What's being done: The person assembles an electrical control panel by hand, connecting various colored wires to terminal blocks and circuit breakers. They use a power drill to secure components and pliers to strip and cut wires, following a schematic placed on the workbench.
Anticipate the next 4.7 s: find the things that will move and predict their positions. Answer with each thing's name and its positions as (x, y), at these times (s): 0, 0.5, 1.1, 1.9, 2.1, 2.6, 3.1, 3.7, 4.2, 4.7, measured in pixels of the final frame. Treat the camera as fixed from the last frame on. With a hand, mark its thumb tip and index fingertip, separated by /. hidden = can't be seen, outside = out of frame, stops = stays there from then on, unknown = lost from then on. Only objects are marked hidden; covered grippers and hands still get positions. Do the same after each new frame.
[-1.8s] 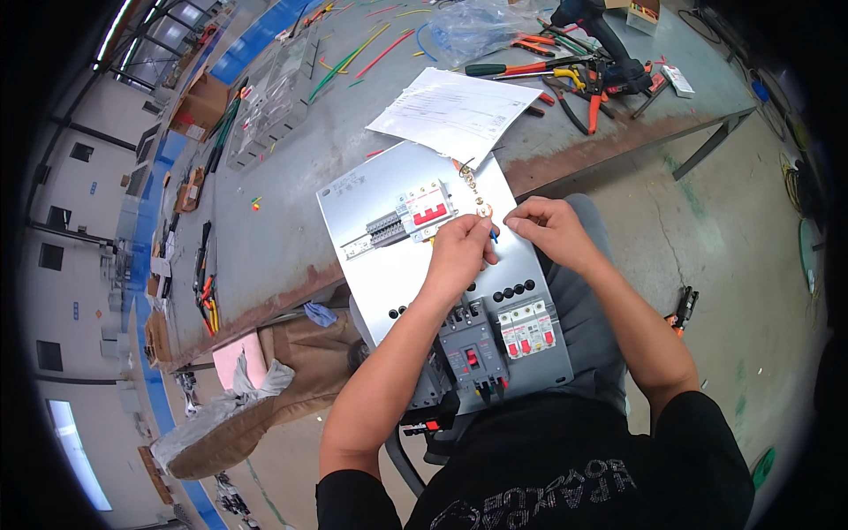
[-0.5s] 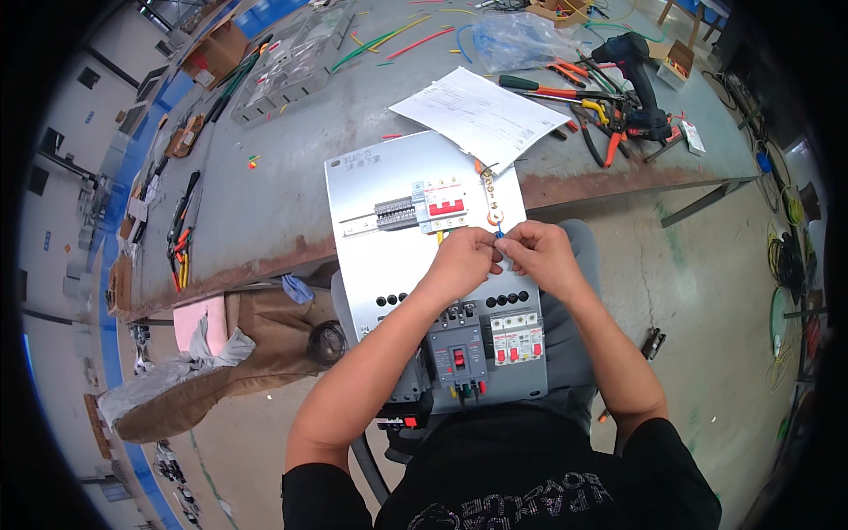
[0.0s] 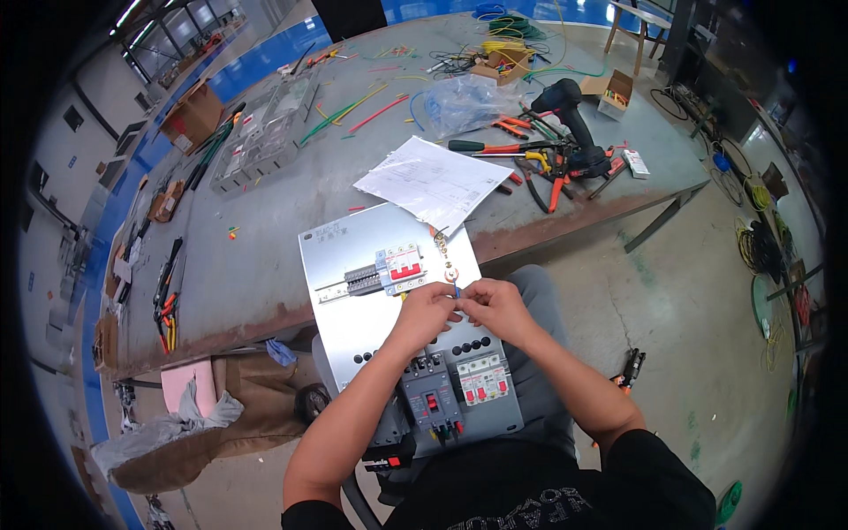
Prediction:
clear plastic bag: (466, 103) (466, 103) (466, 103) (522, 96) (505, 100) (519, 87) (520, 95) (535, 101) (527, 97) (489, 106)
left hand: (454, 302)/(459, 294) (463, 295)/(462, 299) (469, 302)/(464, 313) (480, 313)/(466, 313) (477, 315)/(462, 313) (460, 311)/(459, 301) (464, 323)/(456, 321) (469, 315)/(455, 321) (469, 304)/(462, 310) (467, 300)/(464, 308)
right hand: (459, 303)/(461, 304) (492, 274)/(490, 272) (493, 108)/(490, 99) (521, 108)/(522, 105) (507, 113)/(508, 111) (500, 88)/(501, 93) (503, 107)/(511, 105) (517, 101)/(521, 99) (513, 102)/(517, 101) (458, 271)/(464, 278)

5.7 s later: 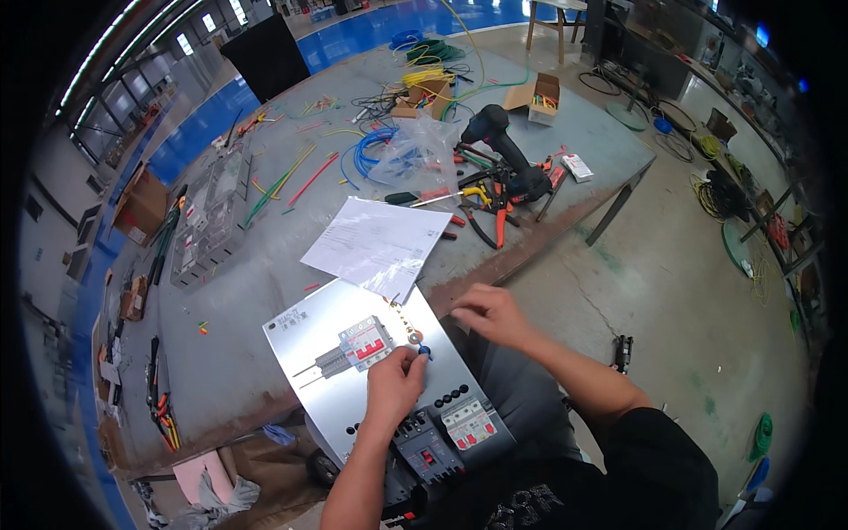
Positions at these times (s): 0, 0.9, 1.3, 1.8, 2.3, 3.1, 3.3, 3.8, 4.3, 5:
schematic sheet in plastic sleeve: (378, 246) (378, 246) (378, 246) (327, 234) (322, 279) stops
left hand: (423, 360)/(418, 363) (418, 351)/(415, 348) (406, 345)/(403, 342) (307, 339)/(303, 333) (256, 357)/(253, 355) (256, 352)/(251, 351) (307, 356)/(303, 354) (408, 342)/(401, 339) (437, 353)/(428, 350) (442, 349)/(433, 354)
right hand: (457, 314)/(455, 307) (463, 280)/(464, 274) (444, 268)/(432, 250) (414, 243)/(403, 228) (480, 291)/(475, 283) (469, 324)/(462, 315) (441, 352)/(431, 335) (420, 349)/(413, 339) (429, 329)/(423, 321) (421, 332)/(426, 325)

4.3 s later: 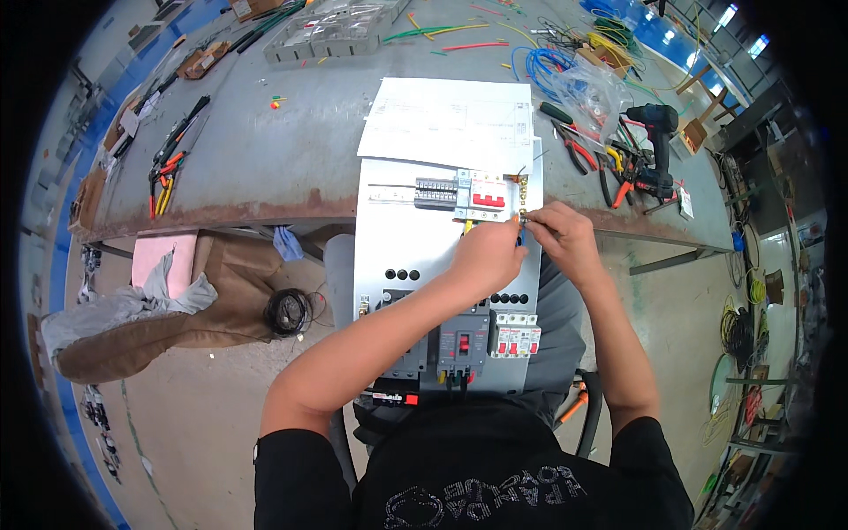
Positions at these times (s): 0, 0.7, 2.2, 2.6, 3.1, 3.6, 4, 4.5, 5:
black cordless drill: (659, 146) (659, 146) (659, 146) (659, 146) (659, 146) (659, 146) (659, 146) (655, 144) (600, 134)
blue wire with lug: (521, 237) hidden hidden hidden hidden hidden hidden (507, 244) (505, 244)
left hand: (523, 252)/(514, 245) (520, 254)/(508, 254) (516, 251)/(504, 258) (509, 253)/(497, 259) (508, 253)/(498, 259) (508, 255)/(498, 261) (509, 253)/(498, 262) (510, 262)/(494, 266) (506, 260)/(492, 263)
right hand: (534, 226)/(534, 216) (524, 224)/(532, 221) (507, 223)/(520, 220) (503, 226)/(514, 220) (498, 227)/(507, 221) (496, 227)/(511, 225) (495, 226)/(507, 227) (647, 159)/(664, 160) (606, 139)/(604, 136)

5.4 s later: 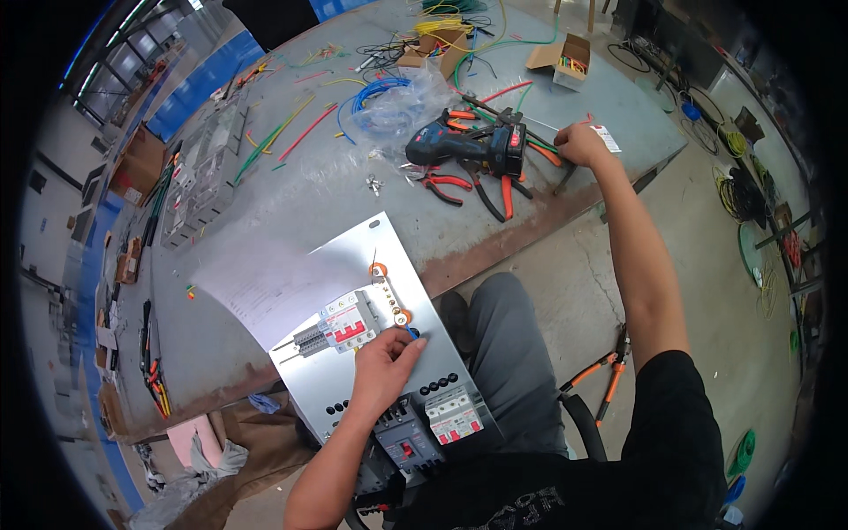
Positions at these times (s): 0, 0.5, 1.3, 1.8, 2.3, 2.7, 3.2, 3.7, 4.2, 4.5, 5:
schematic sheet in plastic sleeve: (272, 285) (272, 285) (299, 252) (320, 239) stops
dark T-handle socket wrench: (567, 159) (547, 137) (613, 78) (379, 370) (369, 383) (373, 378) (359, 365) (370, 342) (340, 328) (374, 346) (400, 324)
left hand: (421, 343)/(415, 346) (422, 340)/(406, 337) (356, 254)/(349, 227) (412, 347)/(416, 314) (412, 333)/(415, 310) (408, 339)/(410, 315) (405, 333)/(410, 311) (405, 329)/(412, 309) (409, 331)/(417, 314) (411, 329)/(414, 309) (414, 330)/(403, 314)
right hand: (562, 152)/(559, 145) (563, 140)/(557, 126) (685, 92)/(656, 90) (433, 352)/(426, 325) (403, 382)/(370, 370) (442, 389)/(388, 376) (316, 370)/(292, 270) (405, 365)/(412, 287) (316, 445)/(318, 394) (278, 378)/(303, 338) (267, 363)/(283, 342)

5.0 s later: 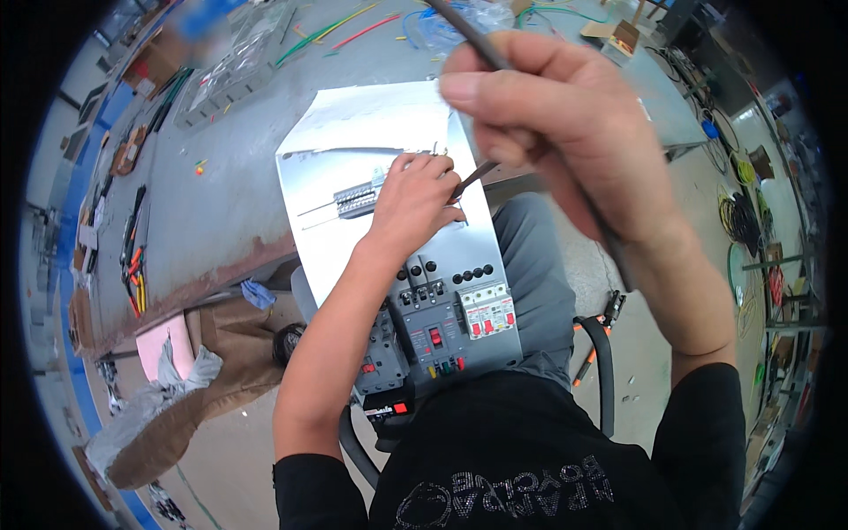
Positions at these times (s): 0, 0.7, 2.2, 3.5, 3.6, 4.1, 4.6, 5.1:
dark T-handle socket wrench: (493, 164) (551, 41) (508, 63) stops
blue wire with lug: (463, 218) (460, 216) (434, 223) (433, 224) (434, 222) (431, 224) (429, 221) (437, 221)
left hand: (458, 217)/(453, 196) (455, 228)/(446, 219) (445, 239)/(439, 250) (447, 230)/(447, 242) (447, 227)/(447, 240) (446, 230)/(445, 242) (437, 223)/(449, 236) (447, 223)/(458, 237)
right hand: (450, 86)/(445, 94) (591, 33)/(583, 38) (447, 246)/(441, 242) (451, 247)/(440, 245) (451, 245)/(441, 243) (443, 231)/(433, 227) (442, 239)/(433, 229) (449, 241)/(442, 236)

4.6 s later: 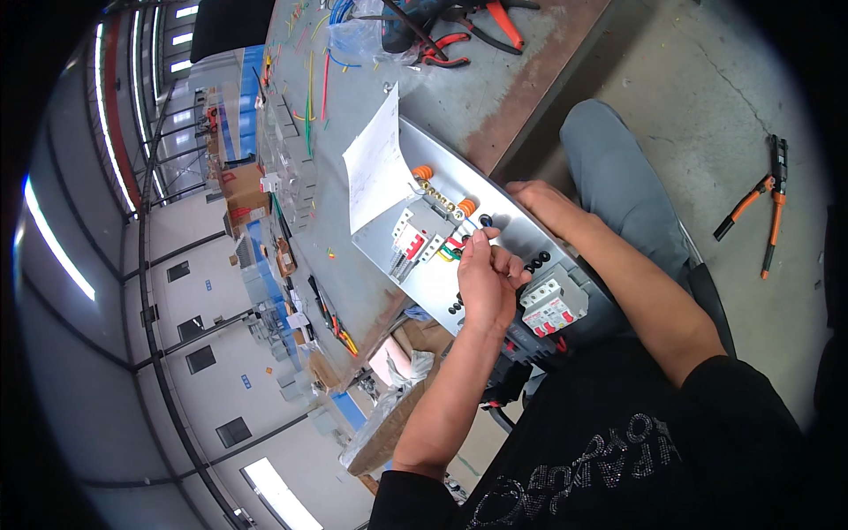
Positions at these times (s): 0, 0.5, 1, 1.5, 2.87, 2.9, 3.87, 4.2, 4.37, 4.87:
metal control panel with breakers: (470, 265) (479, 256) (480, 257) (461, 276) (318, 354) (311, 347) (401, 269) (444, 256) (444, 254) (455, 256)
schematic sheet in plastic sleeve: (378, 162) (378, 162) (378, 162) (378, 162) (202, 247) (210, 248) (374, 277) (411, 308) (410, 307) (411, 297)
blue wire with lug: (476, 225) (485, 218) (507, 206) (503, 193) (258, 226) (250, 222) (308, 141) (352, 225) (350, 221) (388, 203)
left hand: (475, 231)/(498, 232) (483, 226)/(507, 228) (503, 234)/(517, 213) (404, 290)/(405, 275) (378, 286)/(404, 264) (378, 281)/(405, 254) (478, 254)/(505, 217) (474, 278)/(500, 241) (475, 281)/(499, 244) (484, 287)/(507, 253)
right hand: (515, 214)/(503, 208) (527, 208)/(521, 203) (537, 172)/(533, 173) (498, 212)/(510, 177) (236, 332)/(218, 289) (227, 331)/(210, 289) (348, 286)/(329, 264) (419, 409)/(392, 390) (518, 466)/(496, 449) (545, 193)/(556, 189)

